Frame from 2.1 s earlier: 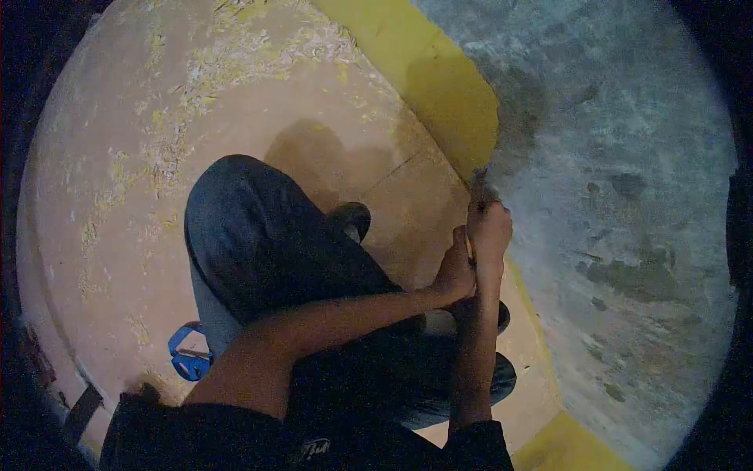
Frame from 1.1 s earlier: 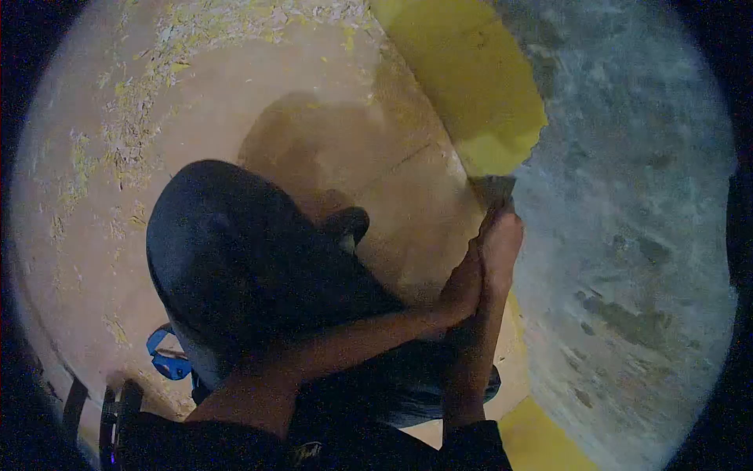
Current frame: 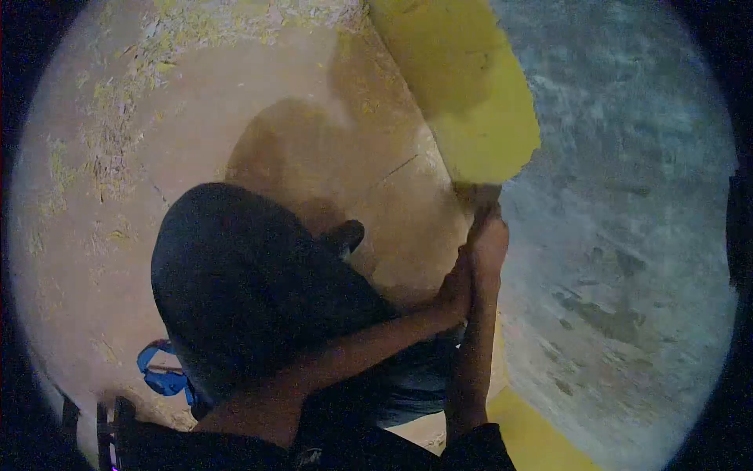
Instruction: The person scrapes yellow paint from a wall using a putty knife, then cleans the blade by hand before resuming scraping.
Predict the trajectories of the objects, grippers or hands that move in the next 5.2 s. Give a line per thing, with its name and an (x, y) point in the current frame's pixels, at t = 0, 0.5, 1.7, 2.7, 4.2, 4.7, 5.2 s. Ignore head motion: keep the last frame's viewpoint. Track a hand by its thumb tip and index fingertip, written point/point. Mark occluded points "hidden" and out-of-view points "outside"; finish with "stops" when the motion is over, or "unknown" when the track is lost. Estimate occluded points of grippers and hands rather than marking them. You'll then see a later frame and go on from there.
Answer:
metal putty knife: (484, 198) (482, 200) (485, 201) (493, 209) (523, 219) (519, 210) (518, 213)
left hand: (481, 273)/(468, 253) (488, 270)/(471, 253) (485, 278)/(471, 253) (491, 280)/(482, 238) (528, 233)/(524, 209) (529, 228)/(525, 203) (525, 221)/(520, 203)
right hand: (477, 217)/(483, 209) (479, 214)/(482, 211) (484, 207)/(487, 210) (495, 239)/(488, 233) (527, 265)/(528, 266) (527, 258)/(530, 264) (525, 244)/(527, 249)

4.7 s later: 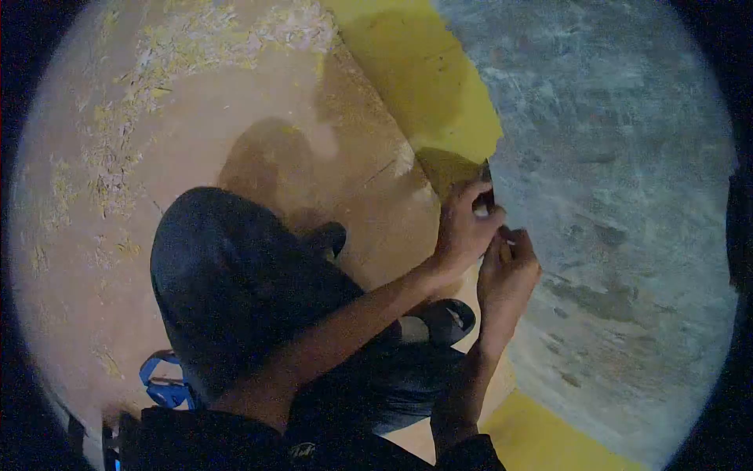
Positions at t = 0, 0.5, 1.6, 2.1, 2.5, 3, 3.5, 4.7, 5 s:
metal putty knife: (487, 198) (486, 200) (483, 199) (481, 196) (490, 204) (490, 205) (496, 191) (494, 171) (505, 173)
left hand: (500, 214)/(495, 191) (496, 208)/(490, 191) (489, 214)/(493, 182) (492, 211)/(488, 182) (492, 223)/(492, 194) (496, 218)/(491, 190) (502, 214)/(494, 179) (502, 192)/(493, 153) (510, 188)/(505, 148)
right hand: (499, 241)/(503, 246) (494, 227)/(497, 231) (493, 244)/(491, 243) (493, 241)/(488, 246) (496, 249)/(490, 255) (496, 248)/(492, 255) (503, 240)/(498, 247) (505, 222)/(499, 230) (517, 223)/(507, 232)

